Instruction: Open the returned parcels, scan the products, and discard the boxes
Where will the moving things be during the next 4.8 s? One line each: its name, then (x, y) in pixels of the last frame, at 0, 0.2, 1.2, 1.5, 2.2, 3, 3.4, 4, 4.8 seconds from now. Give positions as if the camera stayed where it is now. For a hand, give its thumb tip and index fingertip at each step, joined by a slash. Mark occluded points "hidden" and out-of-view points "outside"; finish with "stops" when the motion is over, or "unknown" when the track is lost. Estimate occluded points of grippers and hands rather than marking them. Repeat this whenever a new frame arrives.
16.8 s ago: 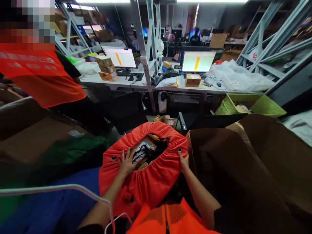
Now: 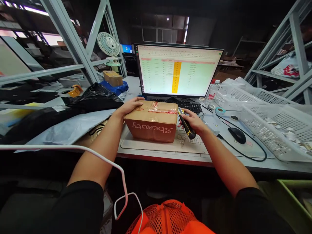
brown taped cardboard shipping box: (153, 120) (152, 120) (154, 121) (158, 121) (157, 122) (157, 121) (157, 123) (157, 122) (156, 126)
black and yellow utility knife: (187, 125) (186, 126) (185, 123) (190, 135) (192, 103) hidden hidden (199, 136) (199, 136)
left hand: (143, 103)/(144, 100) (143, 103)/(144, 100) (167, 171)/(173, 156) (150, 123)/(147, 103) (148, 120)/(140, 111) (148, 120)/(141, 111) (157, 108)/(155, 108) (160, 97)/(158, 105) (152, 129)/(152, 131)
right hand: (178, 114)/(178, 110) (178, 114)/(176, 111) (181, 115)/(185, 111) (184, 122)/(185, 116) (181, 105)/(177, 97) (197, 123)/(190, 125) (193, 131)/(190, 127) (165, 100)/(162, 106) (165, 98)/(168, 101)

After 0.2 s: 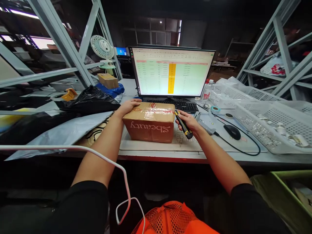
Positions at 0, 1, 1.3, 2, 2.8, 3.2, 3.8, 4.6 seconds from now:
brown taped cardboard shipping box: (151, 121) (152, 121) (156, 122) (155, 123) (156, 122) (155, 123) (155, 123) (155, 127)
black and yellow utility knife: (184, 125) (183, 123) (188, 134) (189, 102) hidden hidden (198, 135) (198, 135)
left hand: (141, 105)/(142, 101) (168, 170)/(173, 155) (149, 124)/(145, 105) (147, 121)/(139, 112) (146, 121)/(139, 113) (155, 108)/(153, 110) (158, 98)/(156, 106) (151, 129)/(151, 132)
right hand: (176, 114)/(174, 111) (179, 114)/(182, 110) (182, 121)/(183, 115) (178, 105)/(174, 97) (195, 122)/(188, 125) (192, 130)/(189, 126) (162, 100)/(160, 107) (163, 99)/(166, 101)

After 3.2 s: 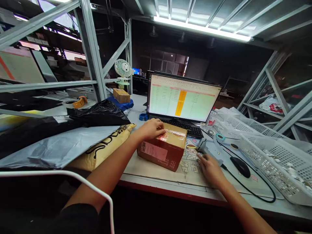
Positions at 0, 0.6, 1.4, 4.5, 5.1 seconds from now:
left hand: (165, 131)/(162, 131) (169, 121)/(166, 128) (163, 156)/(160, 157) unknown
right hand: (199, 159)/(195, 153) (172, 124)/(169, 129) (172, 122)/(175, 124) unknown

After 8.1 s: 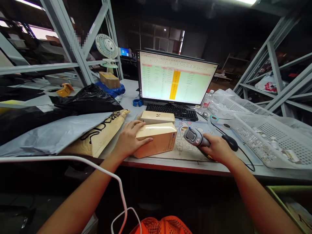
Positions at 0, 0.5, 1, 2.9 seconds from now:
grey handheld barcode scanner: (196, 137) (199, 133) (198, 135) (207, 117)
peach product box: (155, 139) (156, 146) stops
peach product box: (157, 118) (156, 119) hidden (157, 127)
left hand: (153, 139)/(145, 125) (147, 126)/(146, 114) unknown
right hand: (201, 146)/(200, 141) (200, 138)/(202, 136) (200, 140)/(201, 137) (207, 126)/(208, 126)

